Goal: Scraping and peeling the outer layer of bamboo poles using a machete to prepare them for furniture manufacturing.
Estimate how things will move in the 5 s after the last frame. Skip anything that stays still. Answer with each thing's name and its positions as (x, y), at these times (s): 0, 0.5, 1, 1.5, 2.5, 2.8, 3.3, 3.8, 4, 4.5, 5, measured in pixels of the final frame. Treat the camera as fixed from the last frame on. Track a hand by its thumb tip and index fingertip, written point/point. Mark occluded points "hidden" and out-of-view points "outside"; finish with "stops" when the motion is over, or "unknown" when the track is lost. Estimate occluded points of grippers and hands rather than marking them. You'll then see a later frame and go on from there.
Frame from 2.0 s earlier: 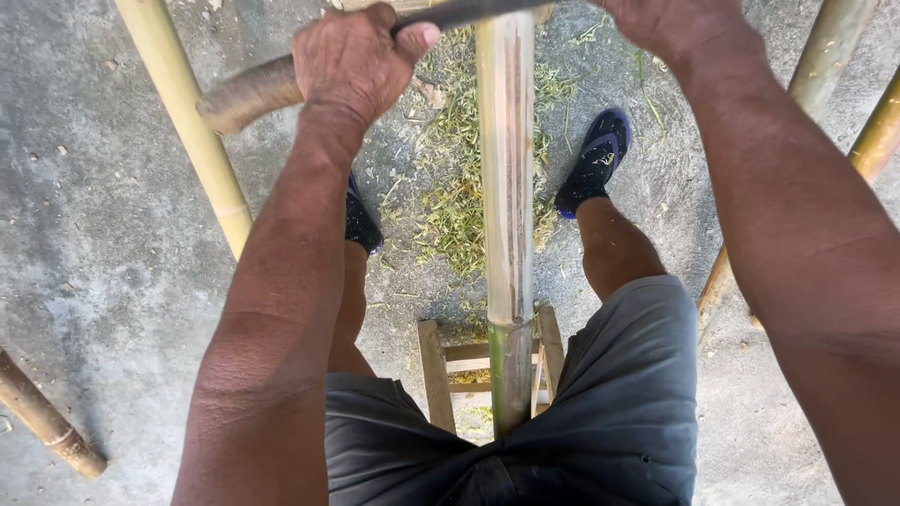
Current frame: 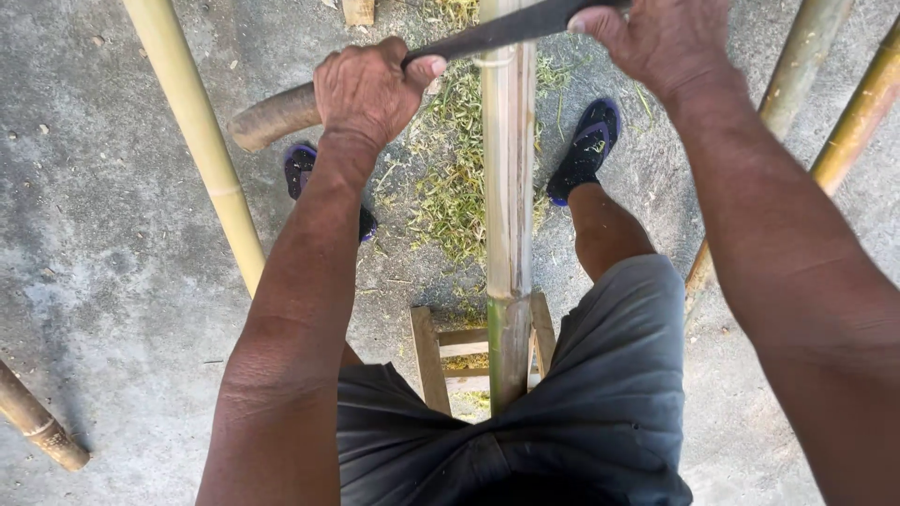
machete with wooden handle: (471, 39) (477, 198) (476, 229) (277, 53) (471, 162) (479, 138) (474, 183) (475, 158) (480, 73) (485, 38) (486, 195)
left hand: (442, 59)/(402, 72) (455, 214)/(414, 224) (455, 242)/(416, 250) unknown

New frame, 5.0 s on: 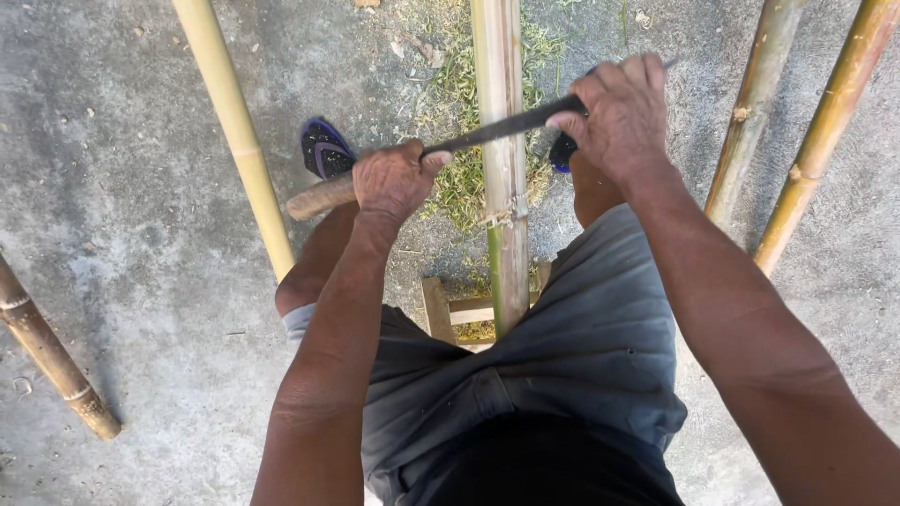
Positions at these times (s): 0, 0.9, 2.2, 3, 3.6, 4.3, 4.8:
machete with wooden handle: (478, 136) (476, 189) (474, 207) (493, 202) (495, 221) (465, 67) outside
left hand: (451, 158)/(416, 174) (450, 207)/(421, 212) (460, 217)/(427, 224) (481, 221)/(444, 226) (487, 232)/(450, 239) (437, 84)/(408, 114) outside/(396, 3)
right hand: (547, 123)/(578, 99) (553, 191)/(577, 169) (560, 200)/(579, 187) (566, 197)/(578, 158) (580, 206)/(586, 162) (542, 56)/(548, 22) outside

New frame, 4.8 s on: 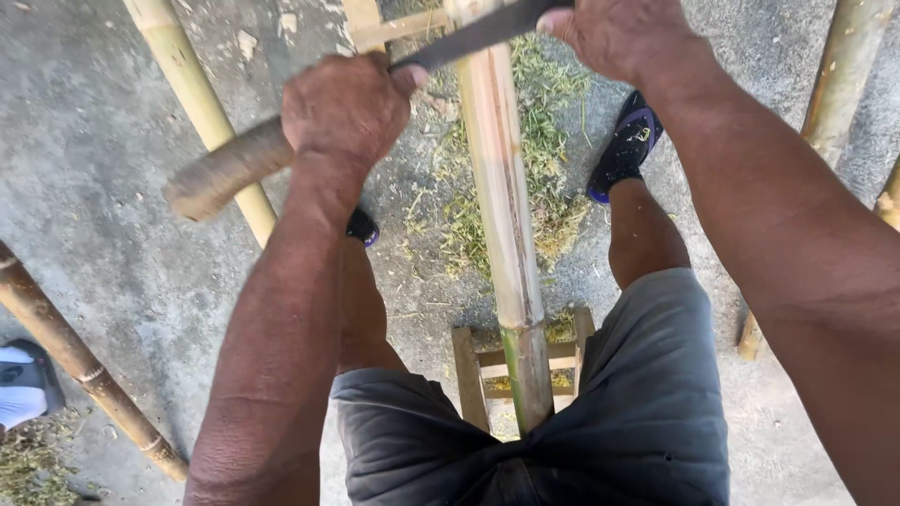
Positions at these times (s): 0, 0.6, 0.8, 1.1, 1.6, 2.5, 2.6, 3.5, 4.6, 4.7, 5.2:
machete with wooden handle: (436, 53) (469, 216) (478, 263) (485, 301) (419, 28) (477, 315) (466, 265) (447, 236) (454, 186) (458, 196) (461, 276)
left hand: (421, 74)/(382, 97) (453, 237)/(423, 250) (467, 284)/(434, 295) (472, 317)/(444, 320) (403, 43)/(362, 57) (464, 333)/(433, 337) (449, 284)/(416, 296) (425, 260)/(394, 274) (419, 209)/(390, 220) (420, 220)/(392, 230) (431, 291)/(399, 293)
right hand: (546, 34)/(577, 27) (556, 192)/(569, 145) (564, 236)/(581, 195) (578, 275)/(589, 233) (526, 15)/(552, 6) (568, 295)/(579, 256) (559, 248)/(571, 211) (537, 214)/(549, 171) (540, 164)/(559, 124) (540, 178)/(558, 137) (545, 267)/(554, 232)

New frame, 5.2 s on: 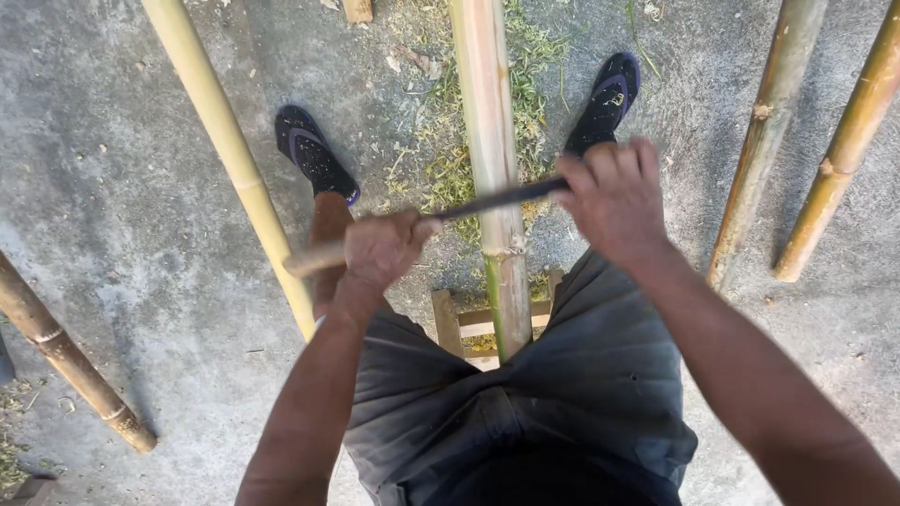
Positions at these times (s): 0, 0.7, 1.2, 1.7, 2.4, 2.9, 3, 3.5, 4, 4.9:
machete with wooden handle: (471, 207) (463, 138) (483, 196) (488, 213) (483, 225) (489, 233) (485, 234) (488, 223) (480, 252) (482, 244)
left hand: (442, 222)/(410, 231) (428, 157)/(398, 173) (463, 223)/(434, 231) (475, 234)/(454, 242) (474, 247)/(455, 248) (476, 245)/(451, 249) (476, 246)/(454, 249) (481, 244)/(459, 244) (467, 247)/(446, 249) (473, 251)/(451, 253)
right hand: (551, 194)/(559, 159) (546, 114)/(560, 77) (566, 179)/(575, 144) (567, 189)/(578, 160) (572, 210)/(579, 180) (579, 203)/(585, 167) (580, 215)/(582, 186) (590, 194)/(592, 165) (578, 207)/(585, 189) (583, 218)/(592, 207)

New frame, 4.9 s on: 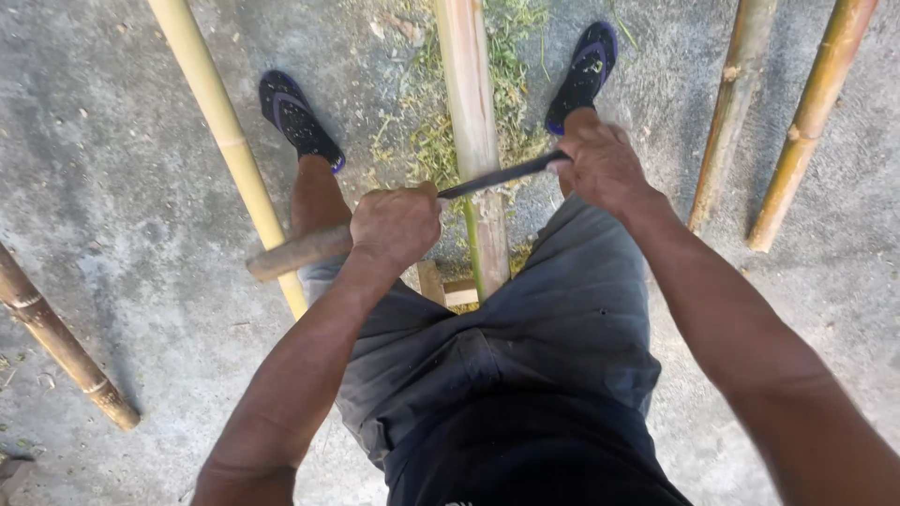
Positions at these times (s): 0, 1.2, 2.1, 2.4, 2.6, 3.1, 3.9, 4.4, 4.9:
machete with wooden handle: (453, 193) (453, 169) (442, 182) (456, 158) (461, 184) (467, 175) (456, 199) (450, 138) outside
left hand: (442, 192)/(422, 197) (424, 189)/(406, 198) (431, 198)/(409, 208) (431, 189)/(408, 203) (434, 190)/(415, 203) (443, 191)/(423, 199) (437, 209)/(428, 207) (439, 140)/(412, 163) outside
right hand: (549, 169)/(558, 160) (546, 157)/(553, 145) (535, 157)/(540, 146) (551, 148)/(558, 134) (552, 167)/(559, 158) (556, 152)/(567, 144) (529, 178)/(527, 166) (528, 127)/(535, 97) outside

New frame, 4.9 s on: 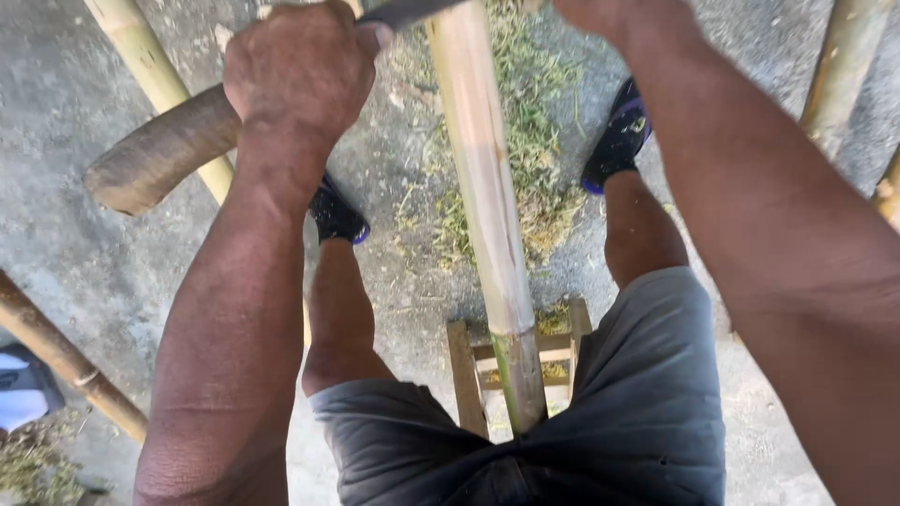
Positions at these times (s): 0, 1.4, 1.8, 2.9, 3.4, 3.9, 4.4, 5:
machete with wooden handle: (387, 17) (445, 125) (447, 83) (451, 69) (419, 67) (434, 104) (426, 51) (418, 66)
left hand: (385, 38)/(342, 62) (371, 156)/(337, 158) (358, 109)/(328, 118) (355, 91)/(330, 100) (338, 78)/(320, 92) (346, 110)/(326, 116) (353, 82)/(323, 98) (328, 64)/(307, 79)
right hand: (520, 17)/(537, 5) (587, 95)/(582, 56) (587, 36)/(586, 6) (603, 16)/(606, 15) (592, 36)/(585, 24) (589, 45)/(580, 51) outside/(581, 3) (579, 1)/(565, 6)

